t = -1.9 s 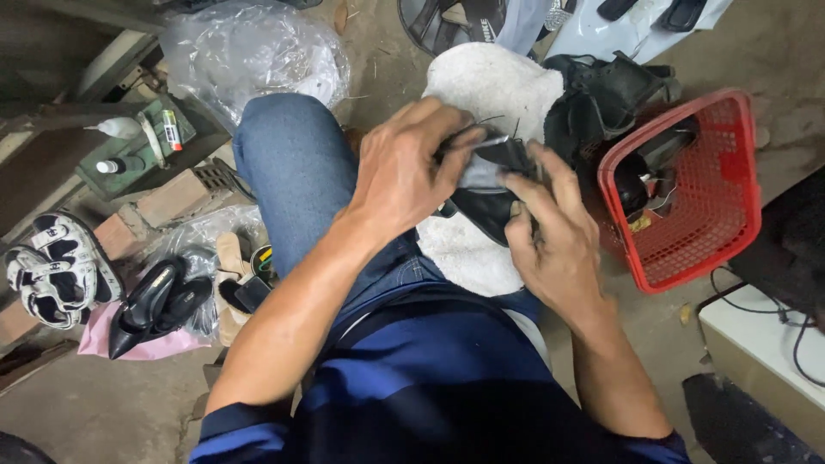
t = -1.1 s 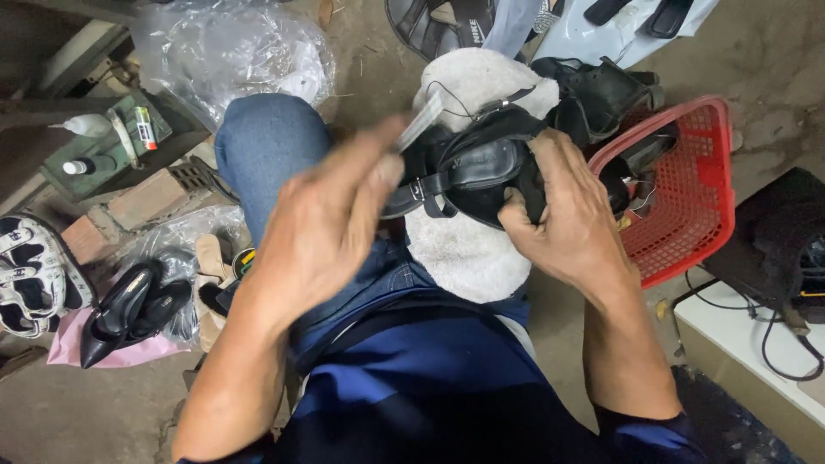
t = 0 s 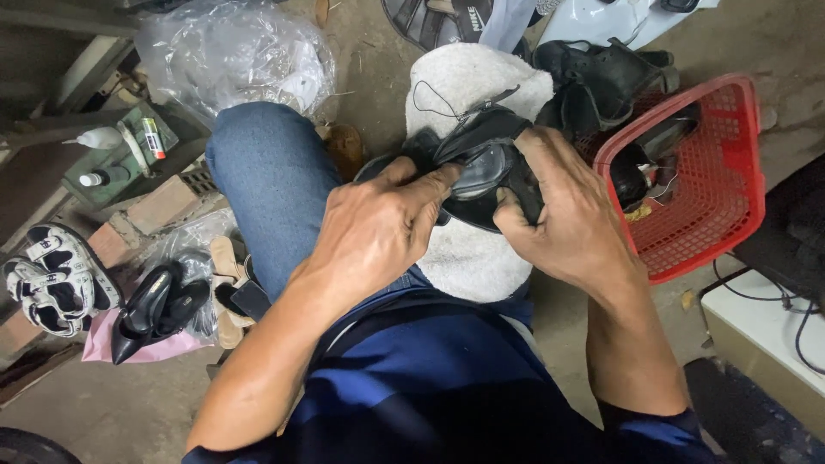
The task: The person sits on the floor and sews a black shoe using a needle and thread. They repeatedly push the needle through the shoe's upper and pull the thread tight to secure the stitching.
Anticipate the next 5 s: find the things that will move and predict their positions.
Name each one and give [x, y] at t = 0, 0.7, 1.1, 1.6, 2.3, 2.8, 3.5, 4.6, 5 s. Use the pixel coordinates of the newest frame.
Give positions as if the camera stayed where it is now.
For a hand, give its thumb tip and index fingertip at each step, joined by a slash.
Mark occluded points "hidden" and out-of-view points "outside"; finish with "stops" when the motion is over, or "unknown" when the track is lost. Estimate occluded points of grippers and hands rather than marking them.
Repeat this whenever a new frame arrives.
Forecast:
black leather sandal: [462, 171] [430, 183] [419, 189] [394, 181] [403, 158] [403, 157] [304, 218] [349, 194] [331, 192]
sewing awl needle: hidden hidden hidden hidden [409, 170] [410, 165] [267, 239] [331, 202] [317, 218]
black thread: [431, 98] [431, 98] [431, 98] [431, 98] hidden hidden [406, 204] [404, 194] hidden
left hand: [435, 198]/[457, 172] [406, 212]/[427, 190] [382, 220]/[406, 185] [354, 206]/[384, 193] [355, 190]/[387, 180] [377, 176]/[403, 175] [261, 233]/[268, 221] [319, 190]/[326, 199] [320, 203]/[321, 213]
right hand: [509, 201]/[507, 145] [470, 208]/[454, 162] [430, 236]/[464, 212] [415, 205]/[435, 202] [433, 169]/[452, 181] [431, 171]/[451, 179] [474, 185]/[508, 149] [392, 235]/[383, 169] [363, 213]/[342, 163]

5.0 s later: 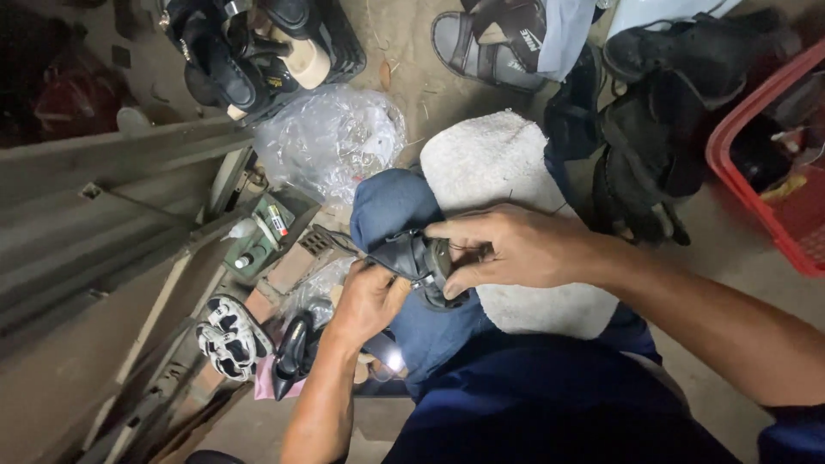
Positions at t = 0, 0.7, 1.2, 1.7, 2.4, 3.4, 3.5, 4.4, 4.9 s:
black leather sandal: [420, 263] [412, 263] [426, 253] [460, 240] [458, 224] [417, 260] [418, 257] [405, 259] [450, 266]
sewing awl needle: [412, 282] [408, 285] [428, 274] hidden hidden [390, 272] [390, 271] [368, 277] hidden
black thread: hidden hidden [545, 213] [545, 213] [545, 213] [508, 212] [503, 211] [458, 290] [485, 243]
left hand: [413, 269]/[415, 277] [397, 264]/[392, 288] [414, 286]/[420, 288] [442, 267]/[454, 246] [442, 248]/[462, 235] [390, 272]/[394, 290] [391, 273]/[396, 287] [371, 275]/[374, 271] [436, 270]/[427, 292]
right hand: [452, 286]/[426, 240] [442, 281]/[412, 231] [442, 292]/[475, 262] [476, 259]/[512, 254] [473, 230]/[497, 224] [594, 181]/[605, 173] [600, 176]/[616, 154] [511, 306]/[491, 313] [491, 252]/[484, 238]

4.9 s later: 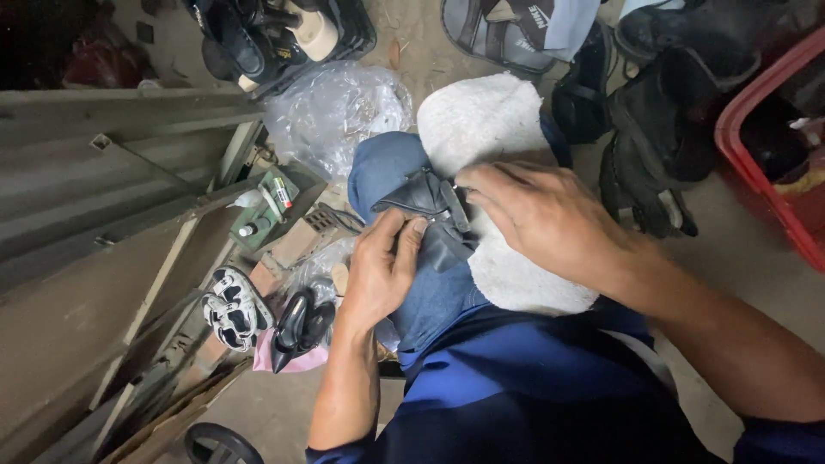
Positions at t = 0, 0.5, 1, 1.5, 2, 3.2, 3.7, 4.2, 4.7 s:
black leather sandal: [432, 217] [426, 218] [421, 223] [409, 228] [399, 226] [390, 242] [389, 242] [404, 246] [448, 231]
sewing awl needle: hidden hidden hidden hidden hidden [376, 265] [364, 288] [350, 291] [413, 268]
black thread: [467, 193] [461, 202] [461, 187] [536, 171] [536, 171] [522, 191] [533, 189] [478, 225] [561, 155]
left hand: [419, 222]/[410, 246] [411, 235]/[411, 240] [415, 247]/[390, 262] [390, 252]/[383, 267] [387, 242]/[387, 272] [368, 269]/[374, 289] [361, 286]/[370, 304] [367, 275]/[369, 287] [447, 265]/[435, 229]
right hand: [473, 203]/[464, 186] [473, 215]/[465, 193] [472, 209]/[450, 205] [459, 222]/[427, 217] [407, 257]/[418, 236] [398, 269]/[390, 235] [402, 270]/[381, 228] [497, 264]/[494, 261] [564, 110]/[597, 162]

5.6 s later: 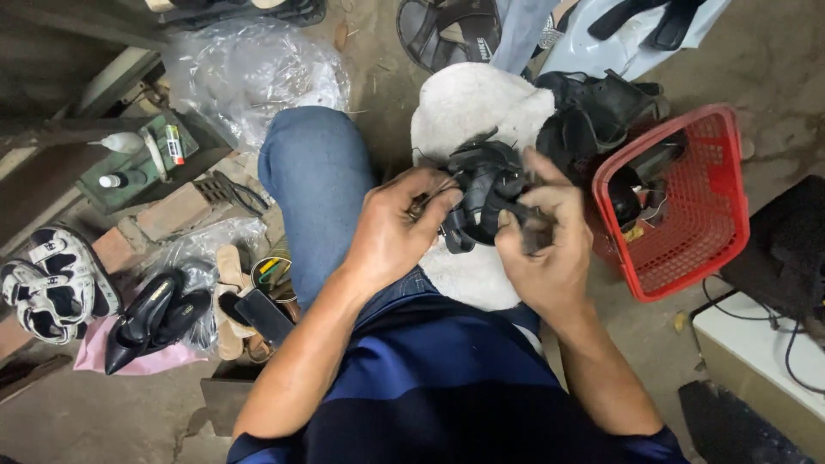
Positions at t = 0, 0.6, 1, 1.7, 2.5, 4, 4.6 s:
black leather sandal: [483, 196] [460, 187] [455, 176] [446, 172] [472, 186] [486, 198] [393, 198]
sewing awl needle: [420, 202] [396, 213] [391, 208] [410, 214] [465, 221] [490, 200] [294, 248]
left hand: [454, 193]/[456, 191] [450, 213]/[455, 199] [442, 209]/[449, 192] [435, 199]/[424, 208] [446, 213]/[464, 194] [468, 176]/[476, 185] [321, 255]/[328, 261]
right hand: [505, 212]/[521, 205] [499, 192]/[509, 193] [461, 201]/[482, 199] [459, 176]/[486, 154] [486, 185]/[503, 144] [507, 194]/[523, 156] [405, 251]/[419, 174]

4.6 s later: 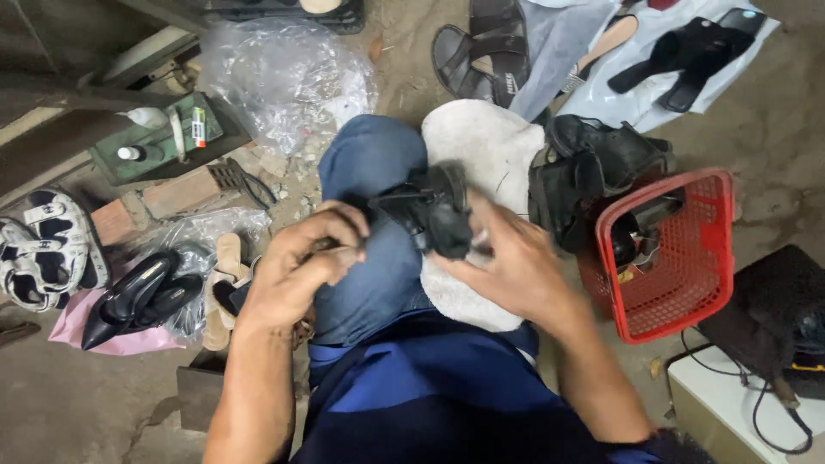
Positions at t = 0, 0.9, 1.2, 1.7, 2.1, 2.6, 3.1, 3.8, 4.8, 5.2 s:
black leather sandal: [432, 210] [408, 215] [433, 208] [458, 203] [468, 202] [484, 207] [494, 201] [526, 209] [503, 217] [508, 209]
sewing awl needle: [329, 245] [364, 249] [379, 223] [412, 212] [426, 205] [428, 224] [456, 258] [544, 140] [488, 136] [488, 148]
black thread: hidden [486, 189] [495, 180] [524, 179] [517, 188] hidden hidden hidden hidden hidden
left hand: [354, 255]/[359, 261] [387, 236]/[385, 236] [415, 200]/[422, 198] [449, 203]/[468, 190] [463, 196]/[477, 190] [472, 213]/[486, 201] [476, 232]/[466, 184] [548, 168]/[547, 157] [516, 149]/[511, 131] [481, 183]/[474, 163]
right hand: [429, 262]/[454, 191] [469, 214]/[469, 234] [579, 119]/[561, 148] [671, 115]/[667, 132] [632, 158]/[632, 182] [500, 245]/[520, 210] [535, 231]/[549, 203] [581, 202]/[589, 171] [554, 177]/[550, 157] [563, 174]/[563, 165]

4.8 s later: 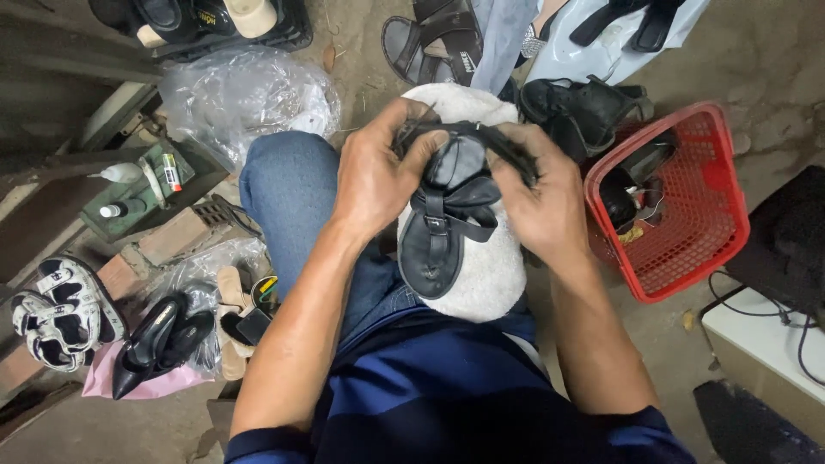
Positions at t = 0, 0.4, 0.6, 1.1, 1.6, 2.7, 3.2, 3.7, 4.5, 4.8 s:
black leather sandal: [451, 206] [453, 197] [456, 191] [453, 194] [450, 192] [406, 191] [398, 172] [395, 166] [394, 163] [348, 181]
sewing awl needle: [415, 126] [394, 144] hidden hidden hidden [397, 170] [396, 147] [393, 146] [347, 157] [330, 161]
left hand: [447, 134]/[437, 117] [394, 183]/[387, 162] [444, 249]/[446, 192] [408, 198]/[428, 156] [415, 204]/[438, 166] [362, 211]/[384, 176] [355, 169]/[397, 152] [351, 168]/[393, 152] [371, 154]/[399, 154] [311, 178]/[327, 164]
right hand: [495, 155]/[488, 134] [501, 150]/[501, 141] [501, 153]/[499, 144] [491, 150]/[498, 152] [492, 149]/[495, 146] [420, 205]/[435, 191] [424, 193]/[418, 164] [422, 185]/[417, 162] [410, 186]/[417, 167] [351, 215]/[384, 156]

